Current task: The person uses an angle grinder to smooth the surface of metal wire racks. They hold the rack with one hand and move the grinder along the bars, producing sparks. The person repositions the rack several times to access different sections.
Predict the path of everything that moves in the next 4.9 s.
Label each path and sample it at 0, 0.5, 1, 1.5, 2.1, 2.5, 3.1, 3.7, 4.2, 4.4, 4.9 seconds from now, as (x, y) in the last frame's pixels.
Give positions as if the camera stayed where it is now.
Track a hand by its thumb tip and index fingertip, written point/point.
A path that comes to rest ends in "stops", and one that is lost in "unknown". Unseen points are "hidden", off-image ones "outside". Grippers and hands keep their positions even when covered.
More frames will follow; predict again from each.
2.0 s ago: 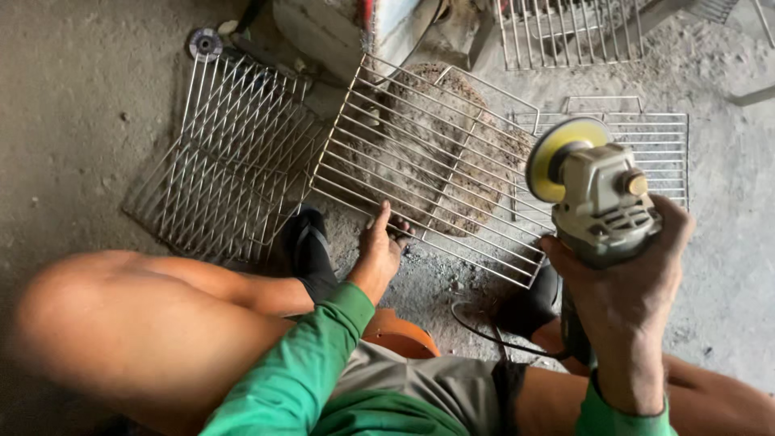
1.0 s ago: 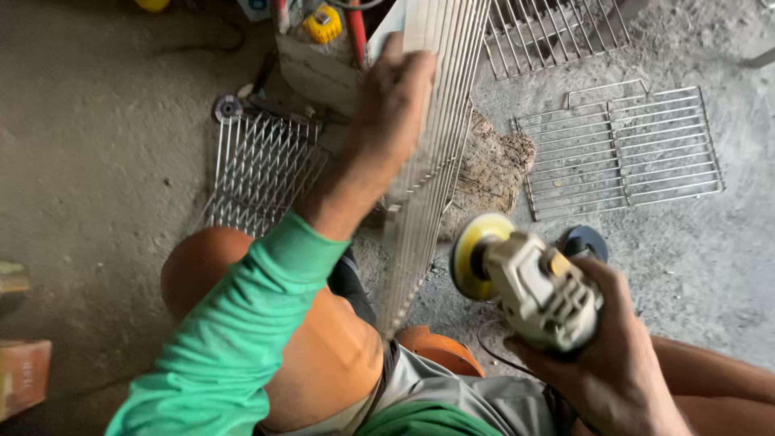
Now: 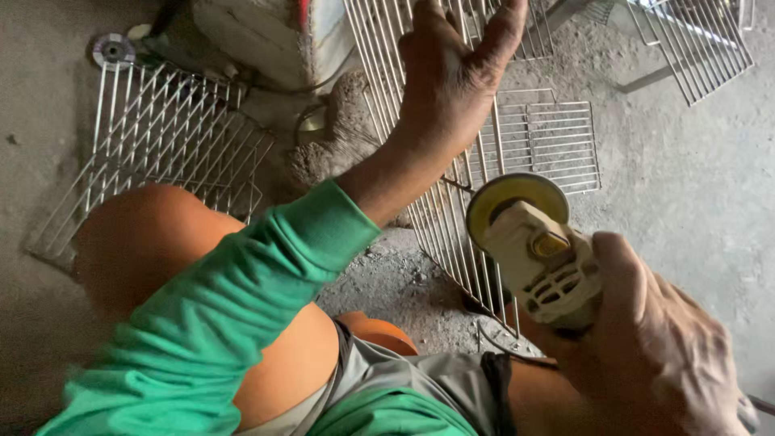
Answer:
steel wire grill rack: (451, 182) (468, 189) (447, 188) (453, 177) (450, 147) (447, 146) (433, 147) (434, 165) (465, 149) (466, 148) (455, 168)
angle grinder with yellow disc: (539, 260) (521, 288) (562, 269) (529, 257) (478, 253) (473, 240) (475, 250) (482, 268) (480, 262) (475, 265) (494, 271)
left hand: (514, 22)/outside (522, 36)/(484, 4) (505, 25)/outside (493, 31)/outside (453, 17)/(449, 30) (448, 7)/(452, 15) (400, 24)/(407, 19) outside outside outside/(460, 13) outside
right hand: (537, 327)/(606, 258) (549, 324)/(578, 270) (535, 331)/(627, 253) (508, 310)/(544, 239) (462, 300)/(519, 234) (454, 289)/(521, 222) (463, 300)/(524, 237) (466, 315)/(531, 245) (466, 309)/(531, 245) (461, 311)/(528, 243) (469, 314)/(536, 250)

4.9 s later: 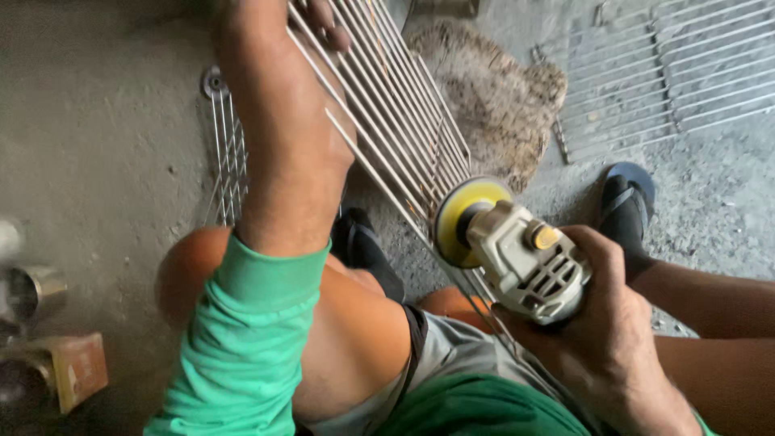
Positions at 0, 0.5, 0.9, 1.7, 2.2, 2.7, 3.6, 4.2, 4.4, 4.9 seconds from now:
steel wire grill rack: (412, 163) (419, 165) (424, 166) (408, 154) (409, 154) (406, 163) (401, 157) (404, 151) (409, 153) (407, 141)
angle grinder with yellow disc: (521, 258) (526, 245) (532, 245) (493, 240) (496, 231) (487, 231) (485, 229) (488, 221) (496, 225) (493, 234)
right hand: (499, 311)/(572, 225) (504, 300)/(583, 223) (507, 301)/(581, 223) (488, 285)/(547, 212) (486, 287)/(542, 204) (476, 286)/(522, 209) (470, 271)/(526, 206) (477, 273)/(517, 207) (480, 273)/(519, 213) (480, 289)/(510, 222)

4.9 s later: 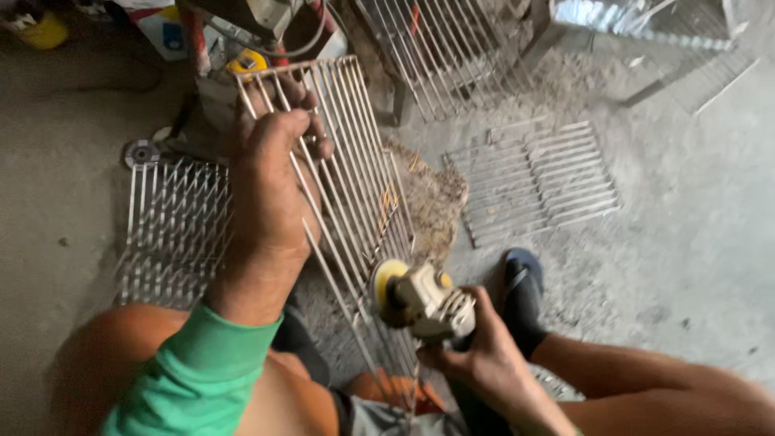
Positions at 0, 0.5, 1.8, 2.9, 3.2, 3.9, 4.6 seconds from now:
steel wire grill rack: (357, 230) (356, 221) (364, 228) (369, 237) (379, 251) (372, 251) (380, 248)
angle grinder with yellow disc: (430, 303) (438, 318) (427, 283) (448, 308) (459, 284) (432, 287) (443, 291)
left hand: (291, 113)/(297, 88) (288, 110)/(292, 87) (284, 112)/(298, 106) (270, 115)/(282, 115) (288, 124)/(297, 111) (292, 138)/(305, 119) (297, 146)/(316, 110)
right hand: (420, 355)/(444, 292) (428, 382)/(452, 297) (420, 333)/(465, 268) (434, 357)/(489, 287) (445, 331)/(491, 273) (441, 331)/(472, 273) (438, 345)/(472, 278)

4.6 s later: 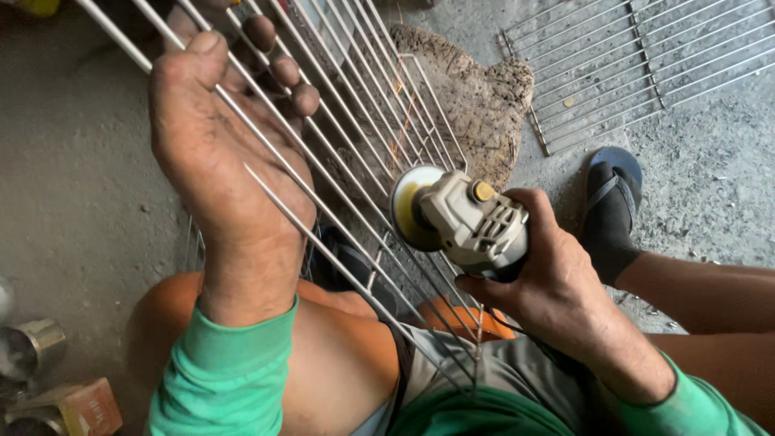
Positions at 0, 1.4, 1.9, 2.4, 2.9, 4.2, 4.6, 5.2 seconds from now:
steel wire grill rack: (363, 188) (364, 188) (372, 192) (371, 192) (380, 199) (372, 195) (366, 197) (361, 201)
angle grinder with yellow disc: (469, 220) (460, 210) (458, 229) (447, 219) (465, 208) (461, 199) (468, 203) (457, 206)
left hand: (205, 70)/(229, 10) (192, 79)/(220, 37) (190, 91)/(213, 40) (204, 100)/(223, 64) (193, 85)/(243, 40) (183, 96)/(223, 44) (180, 95)/(230, 38) (178, 110)/(206, 34)
right hand: (468, 283)/(505, 200) (457, 257)/(506, 188) (467, 275)/(501, 210) (459, 273)/(497, 201) (458, 261)/(504, 188) (455, 241)/(500, 173) (461, 259)/(491, 193) (454, 260)/(491, 195)

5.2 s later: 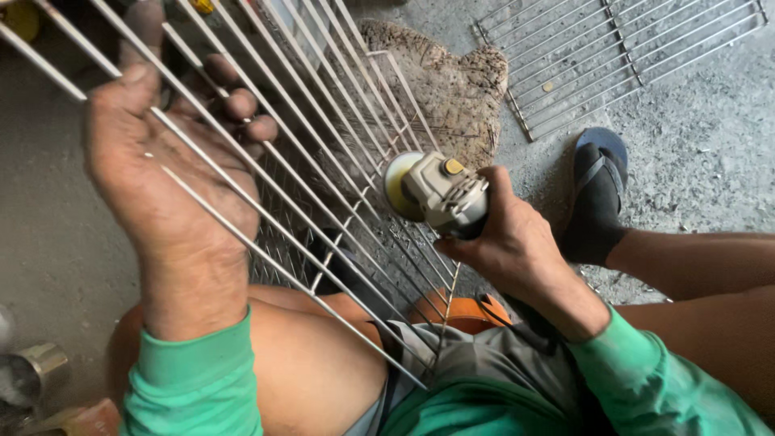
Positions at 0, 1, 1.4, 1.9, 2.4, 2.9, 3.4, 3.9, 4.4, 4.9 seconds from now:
steel wire grill rack: (339, 188) (344, 183) (310, 179) (302, 183) (304, 177) (318, 184) (313, 169) (307, 174) (329, 176) (336, 181)
angle grinder with yellow disc: (443, 194) (440, 185) (416, 185) (425, 195) (420, 180) (433, 192) (416, 184) (443, 184) (465, 164) (446, 163)
left hand: (139, 93)/(169, 15) (131, 62)/(170, 2) (162, 81)/(158, 29) (175, 81)/(177, 27) (219, 94)/(218, 66) (225, 98)/(260, 93) (219, 95)/(261, 95) (223, 90)/(251, 70) (205, 84)/(247, 49) (205, 91)/(239, 66)
right hand: (441, 248)/(477, 182) (446, 228)/(482, 162) (420, 228)/(457, 163) (414, 241)/(450, 179) (410, 228)/(442, 181) (419, 227)/(448, 180) (412, 231)/(443, 177) (441, 220)/(456, 169) (448, 202)/(473, 162) (444, 204)/(480, 142)

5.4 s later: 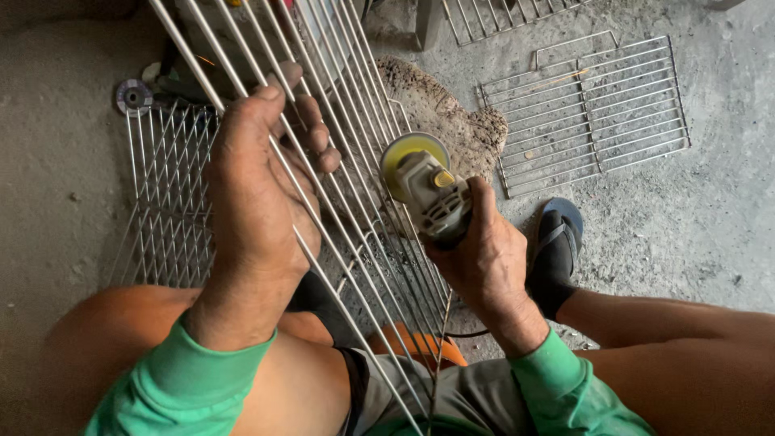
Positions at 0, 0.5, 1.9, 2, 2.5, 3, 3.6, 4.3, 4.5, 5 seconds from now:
steel wire grill rack: (357, 206) (356, 203) (360, 214) (361, 214) (354, 216) (359, 219) (368, 222) (363, 221) (352, 222) (350, 215)
angle grinder with yellow disc: (430, 194) (447, 218) (444, 208) (454, 205) (448, 192) (450, 188) (448, 189) (440, 133) (433, 114) (440, 121)
left hand: (264, 97)/(300, 75) (245, 99)/(277, 81) (242, 106)/(275, 88) (243, 106)/(277, 90) (236, 111)/(283, 83) (240, 119)/(285, 93) (239, 128)/(283, 101) (311, 151)/(360, 168) stops
right hand: (427, 232)/(470, 180) (443, 247)/(483, 202) (448, 241)/(484, 195) (449, 241)/(489, 198) (439, 229)/(468, 194) (439, 228)/(482, 186) (442, 226)/(484, 182) (444, 165)/(470, 123) (447, 159)/(466, 118) (453, 156)/(472, 126)

